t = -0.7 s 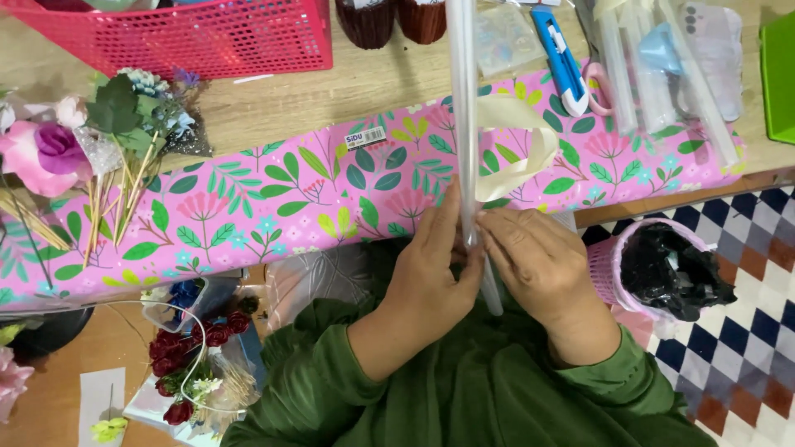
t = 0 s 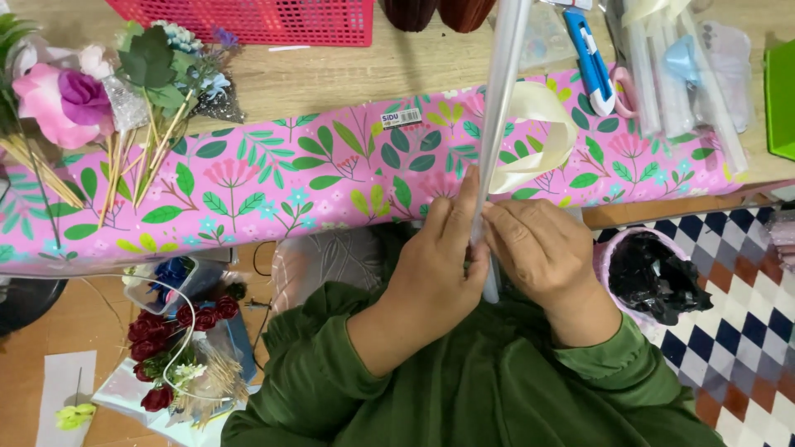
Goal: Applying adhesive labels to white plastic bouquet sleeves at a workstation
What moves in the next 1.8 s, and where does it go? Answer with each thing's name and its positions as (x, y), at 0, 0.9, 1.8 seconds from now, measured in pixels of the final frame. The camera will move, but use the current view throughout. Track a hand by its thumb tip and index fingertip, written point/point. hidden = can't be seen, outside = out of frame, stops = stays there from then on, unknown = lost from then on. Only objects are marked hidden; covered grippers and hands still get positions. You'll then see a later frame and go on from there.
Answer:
long translucent white plastic sleeve: (493, 137) (480, 146) (525, 141)
cream ribbon strip: (551, 139) (548, 151) (583, 161)
left hand: (476, 249)/(471, 173) (476, 261)/(464, 178) (493, 238)/(492, 167)
right hand: (490, 211)/(490, 202) (495, 220)/(488, 209) (518, 209)/(516, 205)

